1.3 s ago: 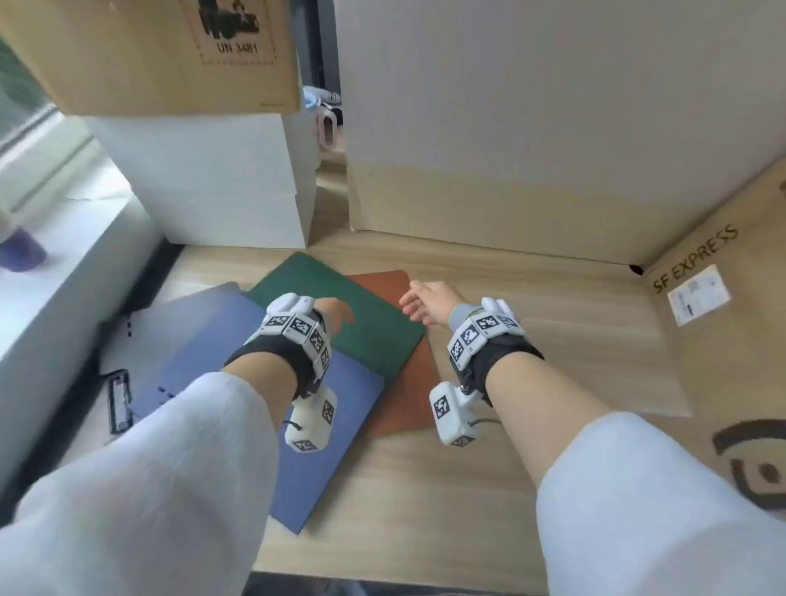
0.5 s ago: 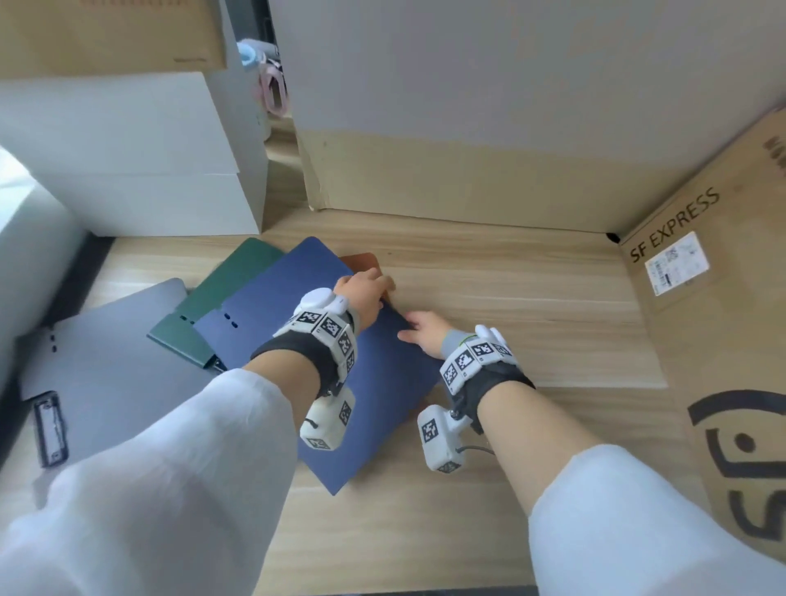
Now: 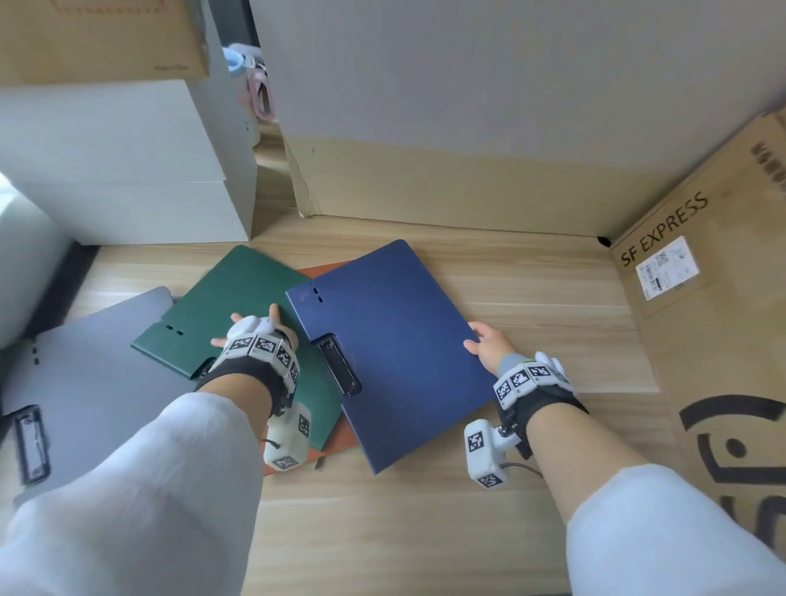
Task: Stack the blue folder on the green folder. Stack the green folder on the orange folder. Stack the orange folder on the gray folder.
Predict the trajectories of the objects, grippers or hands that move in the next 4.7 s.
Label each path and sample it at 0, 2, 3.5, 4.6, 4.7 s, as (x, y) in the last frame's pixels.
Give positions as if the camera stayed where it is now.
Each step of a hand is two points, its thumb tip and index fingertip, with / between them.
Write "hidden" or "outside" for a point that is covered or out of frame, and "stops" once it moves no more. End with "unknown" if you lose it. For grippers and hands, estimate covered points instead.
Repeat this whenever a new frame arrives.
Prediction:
blue folder: (393, 350) (483, 366) hidden hidden hidden
green folder: (246, 332) (408, 359) (465, 365) stops
orange folder: (341, 433) (341, 433) (312, 354) (345, 335) (374, 344)
left hand: (290, 343)/(280, 309) (341, 333)/(323, 314) (272, 343)/(246, 333) (292, 305)/(271, 294) (324, 316)/(303, 302)
right hand: (468, 345)/(462, 333) (516, 383)/(513, 385) (502, 362)/(507, 350) (496, 356)/(505, 349) (492, 353)/(498, 350)

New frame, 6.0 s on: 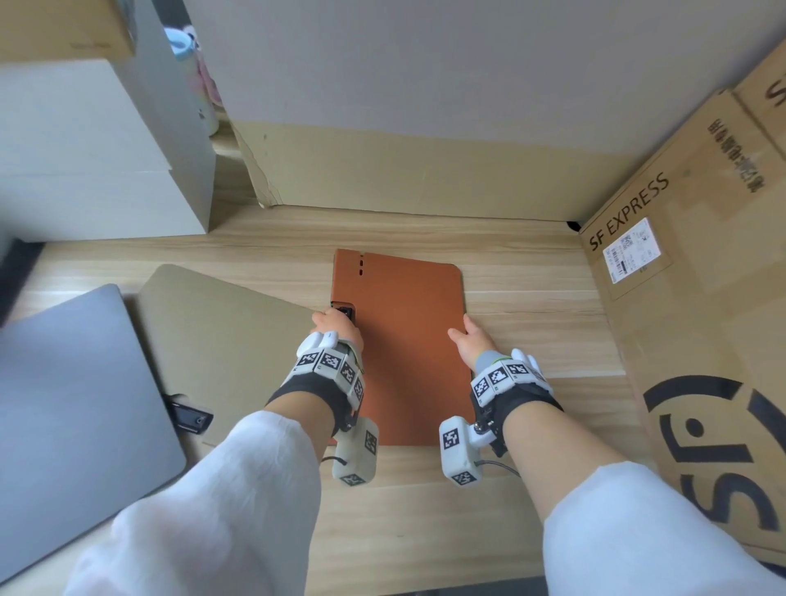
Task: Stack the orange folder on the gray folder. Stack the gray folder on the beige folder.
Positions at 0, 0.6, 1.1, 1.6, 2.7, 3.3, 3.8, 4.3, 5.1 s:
gray folder: (68, 418) (68, 418) (10, 419) (139, 372) (222, 345) (265, 314) (389, 348) (404, 349) (405, 347)
beige folder: (231, 350) (231, 350) (231, 350) (231, 350) (231, 350) (231, 350) (231, 350) (231, 350) (202, 335)
left hand: (348, 330)/(327, 321) (262, 356)/(260, 320) (170, 370)/(165, 339) (255, 350)/(276, 291) (172, 344)/(142, 330) (211, 294)/(192, 290) (340, 330)/(318, 312) (351, 332)/(327, 301) (201, 362)/(203, 338)
right hand: (451, 329)/(466, 314) (441, 335)/(459, 316) (440, 337)/(458, 316) (442, 336)/(459, 315) (442, 339)/(459, 317) (451, 338)/(467, 324) (455, 333)/(467, 330) (461, 337)/(471, 328) (450, 347)/(466, 324)

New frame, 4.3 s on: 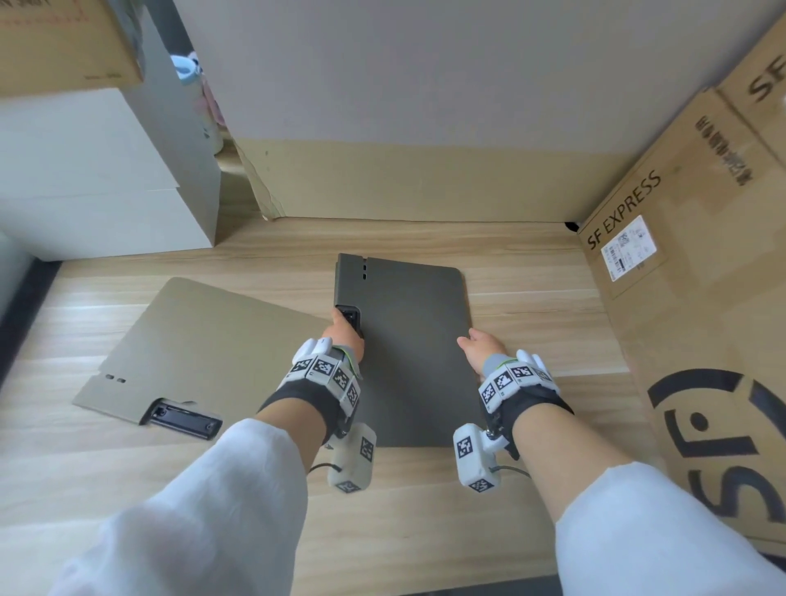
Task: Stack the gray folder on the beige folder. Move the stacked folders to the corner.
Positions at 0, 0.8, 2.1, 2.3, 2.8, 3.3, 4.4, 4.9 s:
gray folder: (405, 351) (407, 351) (407, 351) (407, 351) (407, 351) (407, 351) hidden (353, 184)
beige folder: (206, 360) (209, 344) (259, 379) (248, 363) (307, 327) (396, 349) (393, 314) (360, 257)
left hand: (354, 337)/(329, 308) (209, 370)/(211, 347) (190, 363)/(175, 357) (177, 352)/(163, 350) (244, 299)/(232, 302) (335, 326)/(320, 322) (359, 295)/(323, 294) (315, 276)/(286, 249)
right hand: (462, 338)/(472, 330) (451, 349)/(467, 326) (455, 350)/(466, 325) (454, 347)/(465, 325) (450, 342)/(465, 327) (457, 344)/(470, 332) (432, 310)/(455, 303) (411, 278)/(432, 248)

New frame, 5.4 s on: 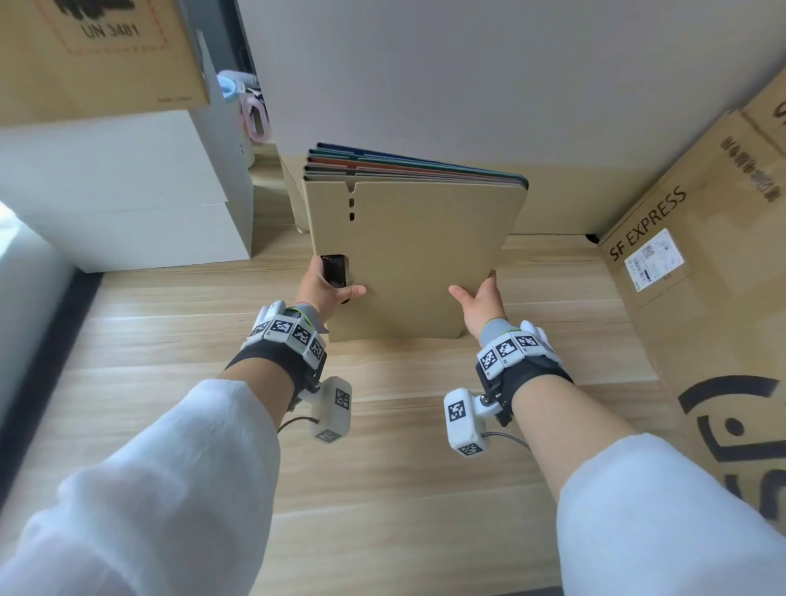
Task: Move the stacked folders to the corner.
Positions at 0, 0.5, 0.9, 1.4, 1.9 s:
beige folder: (410, 258) (473, 307) (550, 307) (568, 297) (568, 300)
left hand: (363, 289)/(335, 267) (446, 312)/(413, 319) (534, 307)/(494, 315) (552, 294)/(523, 304) (557, 293)/(505, 303)
right hand: (456, 286)/(483, 272) (519, 313)/(550, 307) (600, 302)/(623, 300) (621, 277)/(616, 295) (614, 288)/(624, 286)

